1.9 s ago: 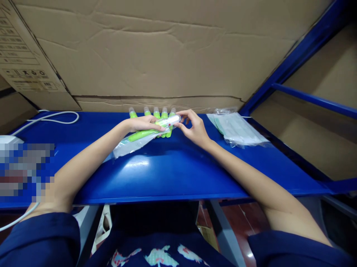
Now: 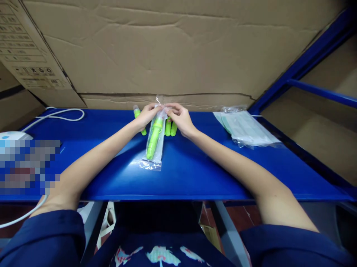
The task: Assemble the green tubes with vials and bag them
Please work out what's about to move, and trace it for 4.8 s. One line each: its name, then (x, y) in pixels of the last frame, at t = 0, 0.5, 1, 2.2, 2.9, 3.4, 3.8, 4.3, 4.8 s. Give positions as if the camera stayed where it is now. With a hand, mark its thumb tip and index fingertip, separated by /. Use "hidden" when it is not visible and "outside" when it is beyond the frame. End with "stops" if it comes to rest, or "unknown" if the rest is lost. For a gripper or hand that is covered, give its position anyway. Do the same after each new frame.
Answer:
green tube with clear vial: (156, 133) (156, 136) (157, 134) (165, 133) (165, 133) (165, 133) (166, 133) (172, 128) (196, 121)
clear plastic bag with paper insert: (156, 140) (155, 142) (157, 140) (167, 141) (166, 140) (168, 140) (167, 140) (173, 133) (197, 127)
left hand: (164, 106)/(163, 109) (165, 111)/(164, 109) (164, 104)/(165, 110) (168, 104)/(166, 116) (168, 103)/(163, 115) (167, 102)/(163, 116) (166, 101)/(160, 117) (162, 98)/(160, 116) (160, 98)/(159, 117)
right hand: (163, 108)/(163, 106) (162, 112)/(165, 110) (166, 113)/(166, 112) stops

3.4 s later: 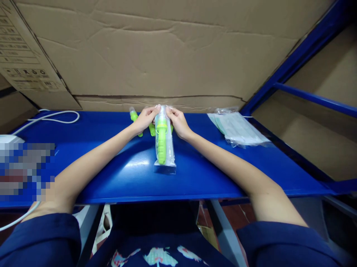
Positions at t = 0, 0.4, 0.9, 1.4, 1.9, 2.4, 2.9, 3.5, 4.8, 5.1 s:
green tube with clear vial: (162, 134) (162, 134) (168, 129) (191, 123) (186, 124) stops
clear plastic bag with paper insert: (165, 141) (164, 141) (169, 135) (193, 128) (189, 129) (186, 130) (186, 130) (192, 138) stops
clear plastic bag with paper insert: hidden hidden hidden hidden hidden hidden hidden hidden (174, 117) (158, 122)
left hand: (163, 104)/(159, 117) (162, 103)/(156, 118) (158, 100)/(156, 118) (156, 100)/(155, 119) (183, 142)/(173, 150) (187, 159)/(175, 161) (186, 159)/(175, 161) (186, 159)/(176, 161) (186, 155)/(172, 159) (187, 167)/(176, 167)

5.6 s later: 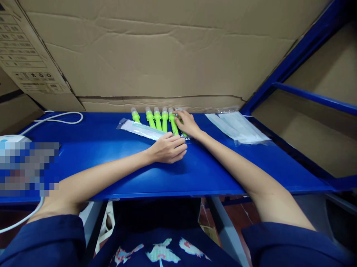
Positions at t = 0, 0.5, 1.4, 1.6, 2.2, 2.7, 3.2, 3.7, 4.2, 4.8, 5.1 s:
green tube with clear vial: (173, 122) (175, 122) (181, 107) (184, 107) (178, 109) (175, 110) (173, 117) (172, 115) (178, 110) (169, 114) (164, 118)
clear plastic bag with paper insert: (145, 131) (139, 132) (135, 133) (135, 133) (135, 134) (132, 135) (132, 136) (131, 134) (132, 132) (127, 132) (128, 131)
left hand: (185, 151)/(181, 150) (170, 138)/(172, 137) (163, 129)/(163, 120) (162, 127)/(163, 119) (164, 126)/(165, 116) (161, 120)/(161, 115) (160, 121)/(160, 118) (159, 122)/(160, 116) (159, 129)/(160, 114) (151, 122)/(154, 111) (150, 124)/(156, 112)
right hand: (175, 118)/(170, 114) (172, 124)/(171, 120) (170, 114)/(174, 106) (172, 113)/(177, 104) (167, 114)/(170, 110) (176, 106)/(180, 97) (184, 106)/(186, 107) (179, 115)/(182, 111) (186, 108)/(187, 101) (178, 115)/(180, 105) (173, 119)/(175, 113)

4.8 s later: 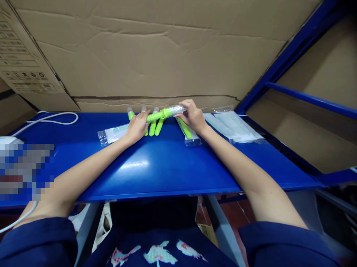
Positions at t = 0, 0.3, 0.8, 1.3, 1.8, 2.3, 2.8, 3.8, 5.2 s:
green tube with clear vial: (163, 114) (159, 118) (151, 126) (146, 125) (140, 129) (140, 130) (139, 130) (139, 130) (156, 139)
clear plastic bag with paper insert: (123, 133) (124, 132) (127, 131) (129, 131) (132, 132) (132, 133) (132, 133) (132, 133) (154, 146)
left hand: (147, 122)/(150, 111) (146, 125)/(153, 112) (150, 128)/(158, 114) (153, 127)/(158, 115) (157, 128)/(161, 117) (155, 127)/(158, 119) (158, 127)/(160, 122) (158, 128)/(159, 119) (163, 127)/(161, 125)
right hand: (174, 115)/(176, 105) (169, 119)/(171, 113) (162, 123)/(157, 116) (162, 122)/(160, 117) (158, 127)/(158, 121) (163, 117)/(162, 124) (156, 122)/(161, 126) (156, 121)/(161, 121) (167, 119)/(160, 114)

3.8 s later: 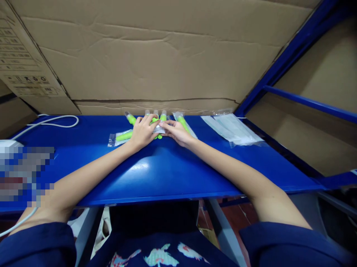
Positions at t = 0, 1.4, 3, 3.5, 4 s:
green tube with clear vial: (140, 133) (157, 142) (157, 147) (158, 146) (159, 144)
clear plastic bag with paper insert: (133, 136) (155, 149) (156, 153) (157, 153) (159, 150)
right hand: (157, 124)/(162, 124) (168, 122)/(161, 117) (156, 121)/(162, 127) (158, 118)/(165, 126) (162, 115)/(163, 124)

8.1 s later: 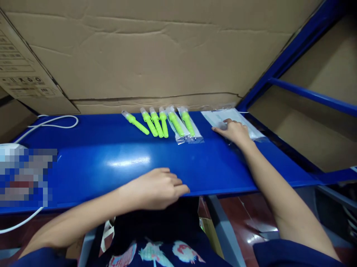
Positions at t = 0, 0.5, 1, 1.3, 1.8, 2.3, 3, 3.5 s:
green tube with clear vial: (164, 122) (164, 122) (164, 122) (164, 122) (164, 122) (163, 129) (160, 101) (150, 112)
clear plastic bag with paper insert: (216, 123) (215, 127) (216, 117) (176, 113) (140, 128) (140, 138) (137, 147) (133, 148)
left hand: (178, 192)/(184, 192) (171, 150)/(172, 150) (152, 132)/(154, 134) (148, 121)/(152, 122) (135, 116)/(131, 116) (139, 117)/(138, 122) (146, 124)/(145, 126) (147, 124)/(146, 128)
right hand: (216, 128)/(224, 122) (215, 127)/(225, 124) (221, 120)/(222, 114) (184, 114)/(186, 102) (162, 113)/(164, 115) (153, 124)/(162, 122) (159, 87)/(164, 91) (151, 100)/(155, 99)

